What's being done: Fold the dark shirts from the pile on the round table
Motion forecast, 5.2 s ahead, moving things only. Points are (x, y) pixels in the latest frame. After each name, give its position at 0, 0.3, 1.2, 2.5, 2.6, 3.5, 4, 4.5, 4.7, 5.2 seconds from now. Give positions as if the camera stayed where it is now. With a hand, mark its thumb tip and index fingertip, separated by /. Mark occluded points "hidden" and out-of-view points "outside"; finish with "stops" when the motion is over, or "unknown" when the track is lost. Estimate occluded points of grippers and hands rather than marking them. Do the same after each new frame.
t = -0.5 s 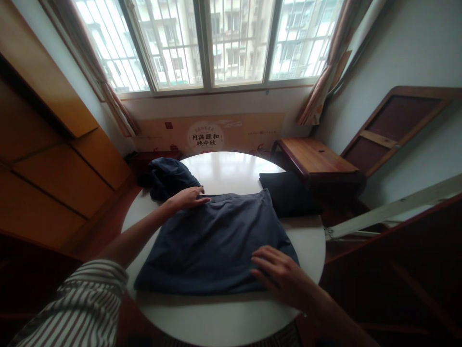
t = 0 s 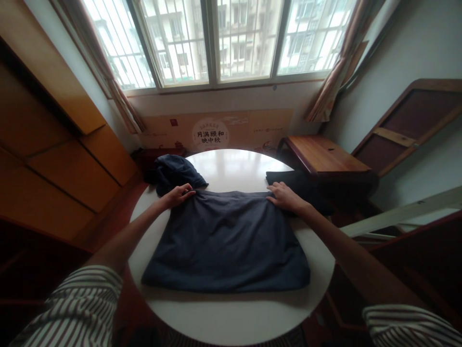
gray-blue shirt: (228, 239) (227, 239) (229, 236) (227, 234) (227, 235) (254, 236) (238, 230) stops
left hand: (195, 193)/(192, 194) (194, 188)/(192, 189) (232, 201)/(229, 191) (230, 192)/(223, 196) (230, 192)/(223, 197) (206, 146)/(208, 146) (215, 180)/(215, 179) (211, 193)/(208, 195) (208, 190)/(206, 192) (205, 190)/(205, 188)
right hand: (268, 197)/(268, 191) (270, 192)/(271, 193) (226, 295)/(228, 278) (234, 269)/(224, 254) (231, 268)/(221, 254) (300, 240)/(287, 247) (289, 242)/(273, 229) (253, 261)/(241, 255) (244, 274)/(242, 254) (263, 279)/(246, 262)

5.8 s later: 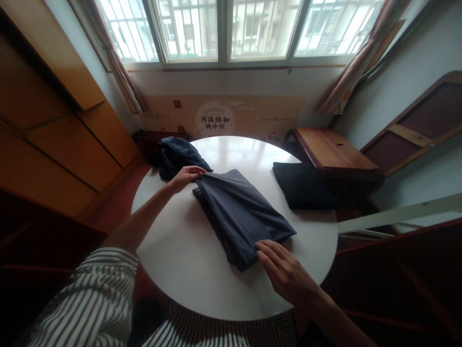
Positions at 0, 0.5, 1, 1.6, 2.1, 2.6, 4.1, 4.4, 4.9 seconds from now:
gray-blue shirt: (241, 216) (241, 214) (240, 215) (239, 218) (242, 222) (237, 223) (241, 215) (244, 126) (245, 205)
left hand: (203, 176)/(206, 173) (222, 180)/(218, 179) (229, 173)/(225, 174) (236, 171)/(232, 173) (243, 187)/(241, 190) (243, 271)/(240, 265) (213, 182)/(210, 176) (220, 119)/(220, 117) (217, 231)/(222, 235)
right hand: (267, 261)/(252, 255) (247, 261)/(239, 256) (239, 267)/(235, 264) (291, 238)/(278, 235) (283, 235)/(274, 232) (200, 184)/(199, 180) (235, 159)/(234, 160) (268, 114)/(270, 107) (284, 237)/(266, 233)

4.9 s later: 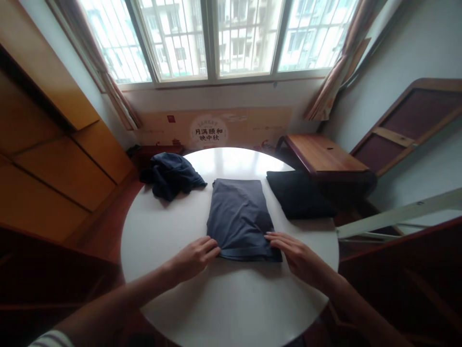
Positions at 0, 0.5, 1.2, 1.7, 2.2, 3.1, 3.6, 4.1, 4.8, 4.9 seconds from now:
gray-blue shirt: (241, 219) (239, 220) (240, 225) (240, 227) (243, 224) (239, 223) (240, 220) (239, 226) (243, 228) (243, 227)
left hand: (214, 251)/(220, 254) (219, 262)/(220, 261) (221, 179)/(219, 180) (217, 179)/(215, 182) (235, 194)/(239, 186) (281, 268)/(282, 239) (274, 245)/(281, 237) (221, 214)/(214, 208) (217, 223)/(216, 201) (215, 224)/(213, 195)
right hand: (285, 251)/(265, 249) (277, 263)/(267, 265) (233, 201)/(236, 192) (230, 211)/(231, 194) (211, 279)/(205, 232) (252, 193)/(251, 188) (250, 199)/(260, 195) (247, 205)/(246, 192) (275, 213)/(270, 197) (280, 208)/(275, 192)

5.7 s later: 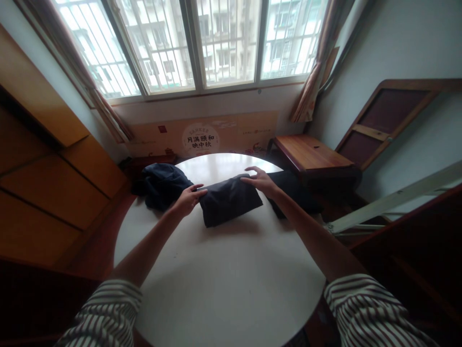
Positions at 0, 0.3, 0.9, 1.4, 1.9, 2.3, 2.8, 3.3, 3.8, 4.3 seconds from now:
gray-blue shirt: (230, 200) (229, 199) (230, 197) (227, 190) (234, 231) (234, 232) (230, 234) (234, 232) stops
left hand: (208, 191)/(204, 185) (210, 192)/(205, 189) (215, 196)/(208, 187) (210, 189)/(211, 185) (215, 261)/(223, 249) (209, 216)/(207, 217) (219, 216)/(223, 209) (224, 216)/(227, 209) (242, 207)/(243, 209) (213, 215)/(211, 216)
right hand: (239, 179)/(243, 171) (235, 177)/(240, 174) (234, 178)/(237, 175) (243, 178)/(240, 168) (262, 248)/(253, 236) (251, 209)/(252, 204) (231, 220)/(228, 207) (257, 233)/(261, 219) (270, 233)/(277, 245) (251, 206)/(249, 200)

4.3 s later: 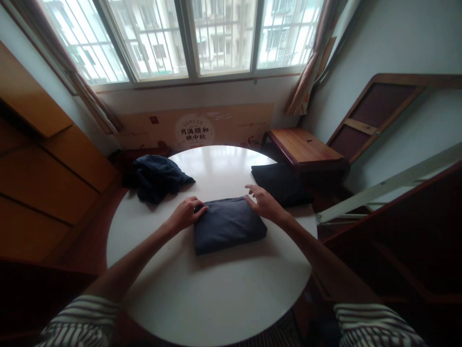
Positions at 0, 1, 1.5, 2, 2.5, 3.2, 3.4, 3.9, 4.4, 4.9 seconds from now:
gray-blue shirt: (228, 225) (225, 220) (227, 218) (220, 219) (223, 224) (221, 224) (221, 225) stops
left hand: (207, 207)/(206, 208) (206, 199)/(205, 202) (204, 205)/(209, 200) (179, 181)/(206, 193) (206, 198)/(203, 187) (195, 197)/(199, 197) (200, 197)/(203, 194) (204, 197)/(204, 198) (220, 201)/(224, 195) (214, 202)/(209, 199)
right hand: (245, 198)/(243, 192) (206, 241)/(203, 211) (227, 231)/(218, 226) (234, 191)/(228, 194) (228, 205)/(228, 193) (222, 193)/(222, 195) (208, 197)/(209, 202) (207, 282)/(199, 247) (208, 317)/(199, 264) (230, 210)/(237, 195)

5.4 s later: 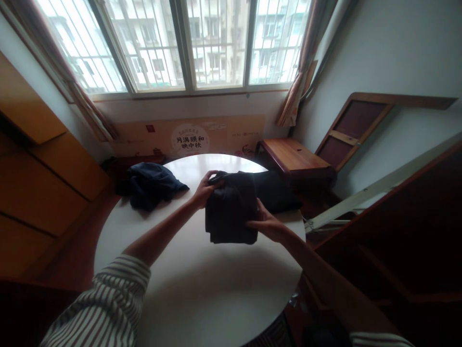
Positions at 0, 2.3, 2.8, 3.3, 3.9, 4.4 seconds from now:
gray-blue shirt: (232, 207) (271, 190) stops
navy collared shirt: (154, 185) (178, 187) (206, 201) (205, 217) (211, 223) (210, 246)
left hand: (225, 180)/(219, 173) (193, 177)/(197, 177) (201, 223)/(205, 211) (175, 185)/(176, 185) (187, 216)/(186, 216) (186, 225)/(184, 217)
right hand: (249, 220)/(247, 196) (215, 213)/(217, 192) unknown

